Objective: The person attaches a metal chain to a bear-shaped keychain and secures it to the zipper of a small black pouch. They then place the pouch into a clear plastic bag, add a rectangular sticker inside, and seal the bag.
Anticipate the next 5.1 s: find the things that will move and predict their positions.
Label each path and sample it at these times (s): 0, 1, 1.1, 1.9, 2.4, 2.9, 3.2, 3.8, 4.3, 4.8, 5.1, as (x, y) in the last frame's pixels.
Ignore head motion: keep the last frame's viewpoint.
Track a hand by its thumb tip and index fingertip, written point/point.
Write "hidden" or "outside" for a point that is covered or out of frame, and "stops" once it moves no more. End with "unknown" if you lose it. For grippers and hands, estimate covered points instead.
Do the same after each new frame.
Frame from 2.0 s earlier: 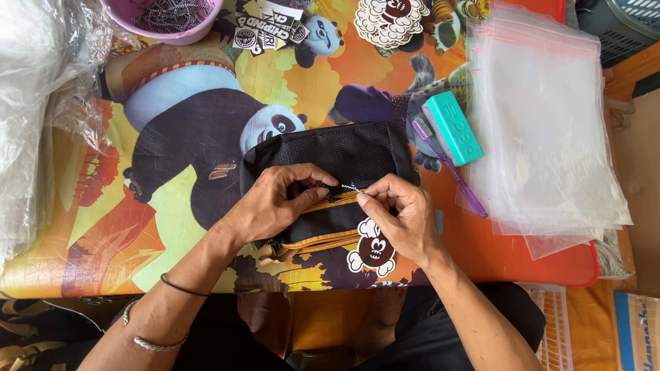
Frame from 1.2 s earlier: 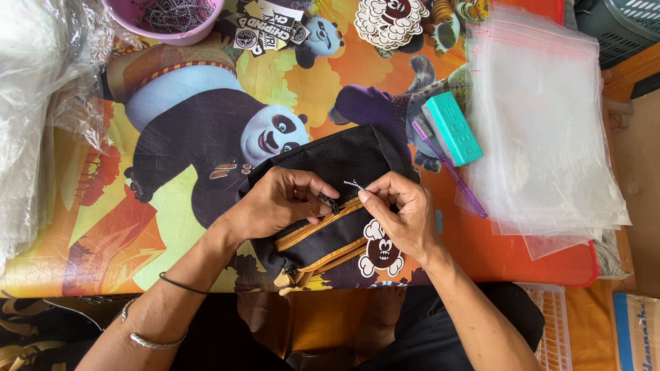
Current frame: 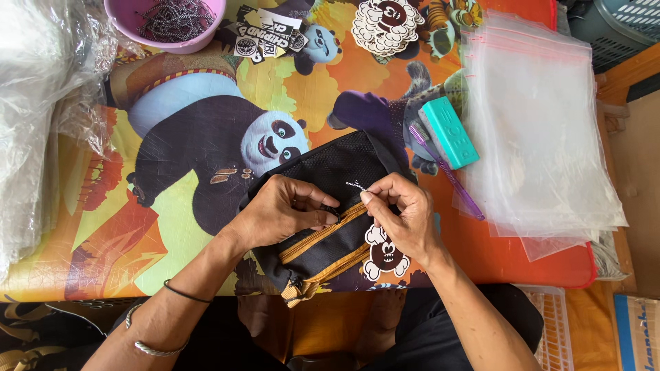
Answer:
bear-like skull tag with metal chain: (387, 253) (380, 243) (380, 243) (376, 247) (375, 243) (384, 249) stops
left hand: (334, 225)/(339, 208) (342, 210)/(339, 197) (342, 212)/(340, 198) (339, 212)/(340, 200) (340, 214)/(342, 203) (340, 214)/(342, 204) (339, 211)/(343, 201) (339, 212)/(341, 203) (346, 205)/(338, 201) (348, 200)/(339, 180) (347, 190)/(334, 168)
right hand: (364, 197)/(367, 197) (361, 218)/(362, 229) (363, 217)/(363, 229) (360, 223)/(361, 234) (355, 225)/(357, 235) (360, 213)/(361, 220) (354, 212)/(355, 218) (352, 212)/(351, 217) (349, 214)/(353, 219) (348, 211)/(351, 214) (347, 213)/(349, 205)

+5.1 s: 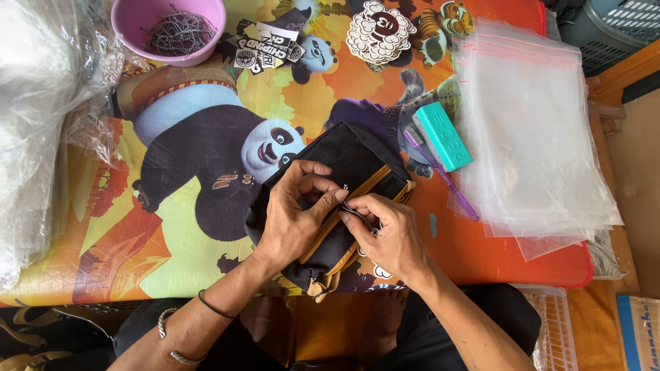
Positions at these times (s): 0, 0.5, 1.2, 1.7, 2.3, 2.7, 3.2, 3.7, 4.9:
black pouch with tan zippers: (328, 208) (326, 195) (329, 192) (327, 196) (326, 197) (323, 198) (324, 191) stops
bear-like skull tag with metal chain: (376, 250) (364, 220) (344, 185) (336, 194) (333, 194) (334, 186) (337, 181) (338, 181) (334, 190)
left hand: (343, 193)/(331, 173) (321, 166)/(307, 161) (296, 150)/(282, 143) (305, 159)/(287, 149) (288, 164)/(274, 146) (285, 171)/(288, 180) (299, 212)/(303, 203) (302, 190)/(306, 196) (305, 202)/(308, 195)
right hand: (343, 216)/(345, 208) (347, 227)/(360, 184) (350, 165)/(352, 128) (310, 177)/(308, 175) (309, 189)/(310, 186) (312, 195)/(309, 202) (315, 202)/(311, 206) (326, 210)/(321, 217) (317, 186)/(311, 162)

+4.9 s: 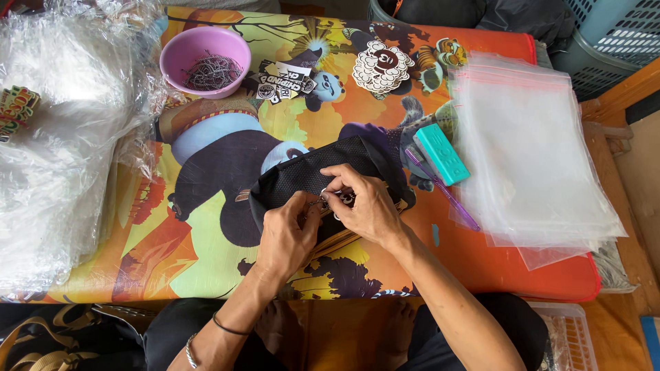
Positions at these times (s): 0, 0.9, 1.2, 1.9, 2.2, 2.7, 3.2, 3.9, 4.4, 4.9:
black pouch with tan zippers: (330, 198) (330, 199) (329, 200) (329, 199) (328, 198) (327, 198) (328, 198) (328, 197) (325, 206) (317, 218)
bear-like skull tag with metal chain: (342, 199) (341, 192) (339, 193) (340, 201) (340, 202) (341, 200) (334, 197) (332, 195) (330, 193) (323, 205)
left hand: (316, 210)/(319, 204) (320, 208)/(321, 207) (322, 206)/(323, 205) (313, 207)/(318, 205) (307, 205)/(314, 203) (310, 222)/(315, 220) (317, 227)/(324, 226) (321, 233)/(328, 233) (321, 225)/(319, 213) (329, 235)/(320, 193)
right hand: (327, 195)/(322, 174) (325, 211)/(328, 212) (324, 211)/(328, 211) (337, 202)/(334, 190) (343, 203)/(337, 188) (342, 192)/(340, 178) (319, 184)/(310, 169) (319, 178)/(315, 170) (332, 177)/(327, 147) (331, 218)/(335, 185)

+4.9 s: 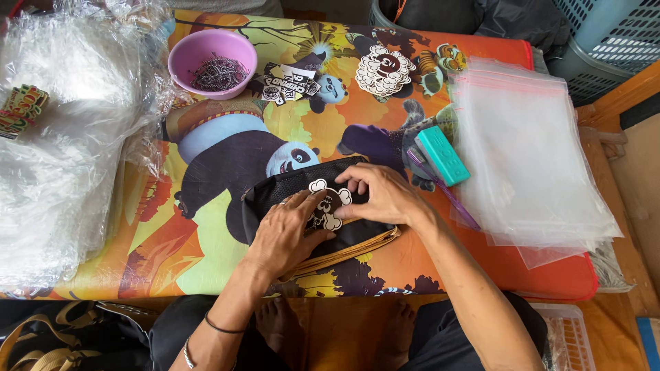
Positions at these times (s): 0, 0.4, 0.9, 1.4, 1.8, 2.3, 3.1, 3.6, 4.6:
bear-like skull tag with metal chain: (328, 204) (338, 201) (340, 204) (342, 201) (346, 204) (348, 208) (341, 207) stops
left hand: (334, 233)/(325, 192) (323, 235)/(321, 182) (308, 210)/(328, 185) (311, 213)/(312, 213) (311, 220)/(314, 212) (302, 219)/(309, 215) (311, 184)/(305, 167) (326, 216)/(311, 211) (312, 231)/(297, 193)
right hand: (337, 216)/(340, 184) (354, 202)/(352, 184) (353, 207)/(356, 193) (357, 208)/(360, 198) (366, 202)/(361, 200) (367, 208)/(364, 201) (361, 205)/(356, 197) (360, 205)/(356, 198) (361, 199)/(355, 186)

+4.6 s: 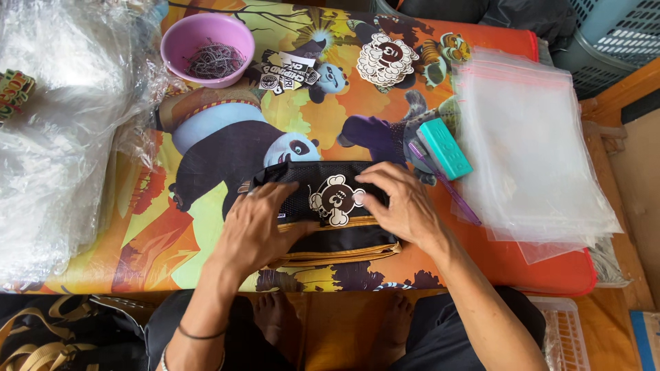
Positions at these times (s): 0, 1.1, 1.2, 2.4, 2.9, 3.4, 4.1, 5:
bear-like skull tag with metal chain: (337, 199) (322, 194) (322, 194) (314, 195) stops
purple toothbrush: (444, 182) (444, 182) (444, 182) hidden (442, 183) (439, 215) (429, 174) (389, 167)
left hand: (311, 226)/(296, 186) (309, 229)/(299, 205) (310, 228)/(298, 204) (298, 212)/(273, 173) (367, 295)/(368, 239) (361, 298)/(363, 239) (359, 299)/(363, 242) (365, 287)/(363, 237)
right hand: (361, 194)/(356, 180) (347, 195)/(341, 177) (348, 194)/(340, 178) (437, 158)/(448, 138) (449, 195)/(450, 185) (461, 228)/(455, 220) (439, 178)/(438, 179) (402, 171)/(401, 169)

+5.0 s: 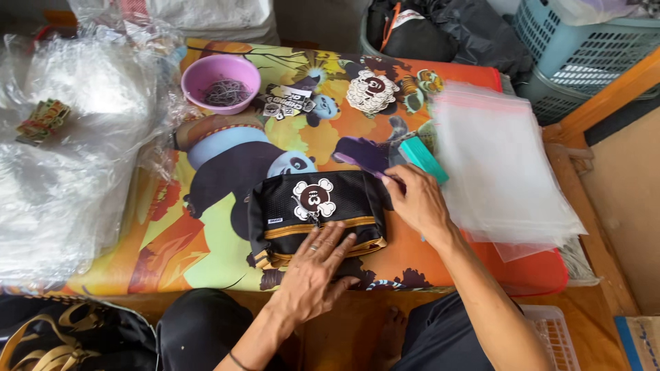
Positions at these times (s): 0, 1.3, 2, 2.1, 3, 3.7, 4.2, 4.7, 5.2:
black pouch with tan zippers: (318, 217) (324, 202) (331, 186) (339, 181) (337, 193) stops
bear-like skull tag with metal chain: (313, 199) (311, 193) (316, 171) (332, 164) (351, 188) stops
purple toothbrush: (375, 173) hidden hidden hidden hidden (438, 193) (444, 183) stops
left hand: (358, 280)/(355, 234) (309, 266)/(256, 228) (282, 215)/(245, 183) (276, 188)/(248, 152) (320, 197)/(300, 162) (312, 200)/(300, 169) (321, 197)/(301, 167) (321, 203)/(305, 172) (319, 207)/(303, 173)
right hand: (387, 178)/(386, 176) (361, 158)/(361, 148) (379, 158)/(379, 147) (392, 180)/(398, 161) (383, 198)/(384, 189) (442, 167)/(442, 164) (379, 181)/(387, 152) (477, 147)/(493, 138) (529, 175)/(553, 178)

